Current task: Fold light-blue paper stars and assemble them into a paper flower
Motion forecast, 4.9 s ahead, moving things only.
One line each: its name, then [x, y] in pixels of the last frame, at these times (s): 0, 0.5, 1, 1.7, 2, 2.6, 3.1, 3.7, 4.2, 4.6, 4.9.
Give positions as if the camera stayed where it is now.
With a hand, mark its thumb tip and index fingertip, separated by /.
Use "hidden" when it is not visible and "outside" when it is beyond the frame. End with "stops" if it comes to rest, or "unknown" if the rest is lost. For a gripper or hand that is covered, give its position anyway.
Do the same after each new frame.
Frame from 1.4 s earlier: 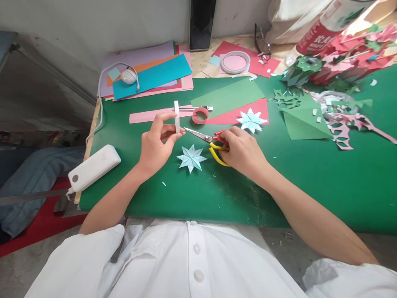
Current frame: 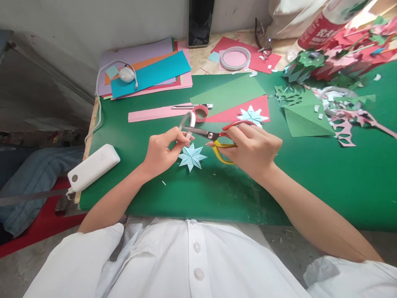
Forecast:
light-blue paper star: [192, 156] [192, 156] [192, 156] [201, 164] stops
thin white tape roll: [187, 125] [161, 118] stops
left hand: [188, 140]/[186, 146] [167, 127]/[171, 129] [185, 149]/[187, 137] [194, 154]/[195, 144] [190, 144]/[193, 145] [197, 153]/[195, 155] [197, 153]/[196, 158] [196, 151]/[195, 155] [191, 152]/[193, 155] [191, 153]/[193, 155] [192, 155]/[197, 144]
right hand: [211, 138]/[226, 133] [220, 138]/[223, 132] [217, 141]/[218, 133] [196, 161]/[197, 156] [194, 159]/[199, 155] [194, 157]/[200, 153] [194, 159]/[199, 154] [193, 158]/[199, 153] [193, 158]/[198, 155] [194, 158]/[197, 155] [196, 158]/[199, 157]

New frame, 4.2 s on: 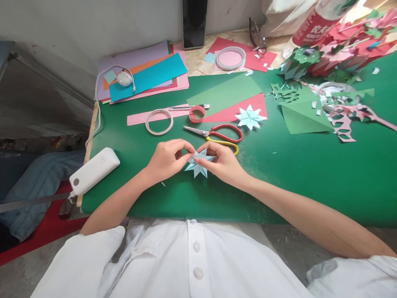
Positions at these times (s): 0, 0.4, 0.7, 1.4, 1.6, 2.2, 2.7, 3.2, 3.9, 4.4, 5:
scissors with red and yellow handles: [215, 137] [215, 137] [215, 137] [215, 137] [215, 137] [215, 137] [214, 137] [210, 143] [220, 136] [216, 139] [215, 140]
thin white tape roll: [159, 122] [159, 122] [159, 122] [159, 122] [159, 122] [159, 122] [159, 122] [159, 121] [173, 117] [184, 125] [184, 125]
left hand: [189, 153]/[192, 156] [190, 153]/[191, 156] [191, 156]/[195, 145] [192, 156]/[192, 150] [194, 155]/[190, 158] [194, 156]/[193, 160] [185, 148]/[186, 144] [159, 132]/[165, 132] [177, 134]/[178, 116] [185, 144]/[187, 139] [184, 142]/[183, 140]
right hand: [191, 159]/[196, 155] [192, 159]/[196, 155] [195, 158]/[197, 157] [198, 161]/[197, 160] [198, 160]/[197, 159] [208, 149]/[204, 146] [222, 145]/[215, 131] [219, 150]/[211, 139] [207, 145]/[219, 126] [207, 144]/[216, 127] [210, 140]/[223, 138]

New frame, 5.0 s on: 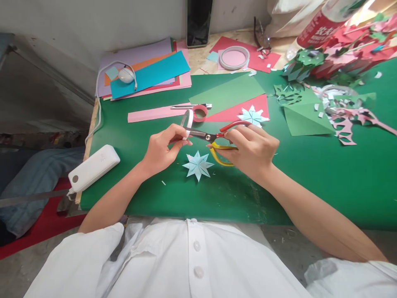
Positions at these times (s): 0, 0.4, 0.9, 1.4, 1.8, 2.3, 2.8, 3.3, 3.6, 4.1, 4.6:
light-blue paper star: [198, 166] [198, 166] [198, 166] [199, 163] [206, 151] [208, 154] [204, 159] [202, 160] stops
thin white tape roll: [187, 123] [170, 115] [157, 121] stops
left hand: [186, 141]/[184, 139] [169, 132]/[174, 138] [167, 131]/[174, 122] [190, 155]/[191, 145] [196, 148]/[188, 139] [195, 158]/[199, 161] [197, 149]/[197, 150] [196, 150]/[197, 150] [195, 150]/[197, 152] [193, 149]/[194, 142] [199, 155]/[195, 156]
right hand: [211, 140]/[225, 138] [214, 134]/[227, 132] [216, 139]/[217, 131] [215, 138]/[212, 134] [201, 150]/[211, 147] [199, 154]/[211, 153] [196, 159]/[201, 152] [197, 156]/[202, 152] [194, 159]/[201, 152] [197, 159]/[202, 155] [194, 162]/[200, 157]

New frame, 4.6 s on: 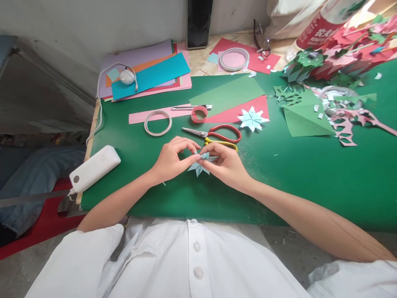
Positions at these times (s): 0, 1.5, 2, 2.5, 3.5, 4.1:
thin white tape roll: [158, 123] [159, 120] [182, 123] [187, 130] [160, 123] [160, 124]
left hand: [199, 156]/[195, 157] [160, 131]/[164, 131] [181, 140]/[183, 120] [189, 146]/[194, 139] [161, 133]/[169, 128] [193, 161]/[197, 146]
right hand: [194, 162]/[200, 157] [222, 144]/[216, 138] [207, 147]/[220, 133] [206, 145]/[220, 132] [218, 140]/[221, 132] [213, 146]/[213, 137]

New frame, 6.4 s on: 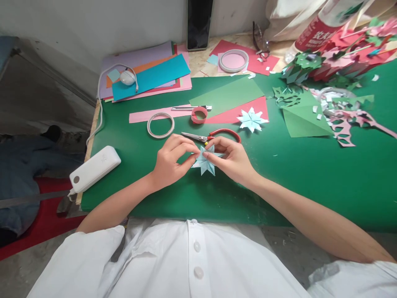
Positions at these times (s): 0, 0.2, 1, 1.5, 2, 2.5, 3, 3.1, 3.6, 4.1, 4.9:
light-blue paper star: [205, 160] [205, 160] [205, 160] [205, 160] [204, 160] [204, 160] [204, 162] [204, 162] [204, 161] [203, 163] [199, 171]
left hand: [197, 151]/[199, 155] [201, 155]/[203, 157] [198, 152]/[199, 153] [198, 153]/[199, 157] [199, 154]/[199, 155] [197, 153]/[198, 154] [198, 153]/[197, 153] [198, 154]/[198, 153] [197, 153]/[195, 147] [200, 154]/[198, 158] [187, 151]/[180, 157]
right hand: [200, 154]/[206, 151] [199, 154]/[205, 152] [200, 155]/[203, 152] [200, 154]/[204, 152] [200, 155]/[204, 152] [201, 156]/[203, 153] [201, 157]/[201, 155] [201, 157]/[201, 155] [201, 158]/[201, 155] [201, 160]/[201, 157] [222, 148]/[213, 138]

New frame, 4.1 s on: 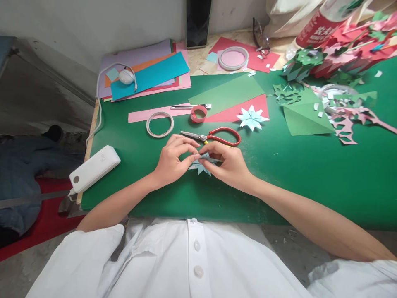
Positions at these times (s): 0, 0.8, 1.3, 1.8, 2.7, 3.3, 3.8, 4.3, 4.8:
light-blue paper star: [203, 162] [199, 170] [199, 170] [199, 170] [199, 170] [199, 170] [199, 170] [201, 163] [200, 162]
scissors with red and yellow handles: [213, 140] [213, 141] [216, 139] [221, 138] [217, 141] [215, 142] [211, 140] stops
thin white tape roll: [160, 124] [160, 124] [161, 120] [178, 122] [186, 126] [162, 120] [162, 127] stops
left hand: [200, 153]/[197, 157] [186, 150]/[180, 156] [164, 132]/[166, 133] [181, 139]/[181, 119] [187, 144]/[189, 143] [164, 134]/[174, 135] [194, 155]/[198, 143] [195, 150]/[191, 141] [194, 147]/[194, 149]
right hand: [200, 159]/[200, 156] [222, 147]/[213, 136] [224, 144]/[220, 135] [211, 145]/[222, 128] [208, 143]/[224, 137] [211, 143]/[220, 140] [212, 145]/[210, 137] [210, 145]/[205, 143] [196, 158]/[201, 152]

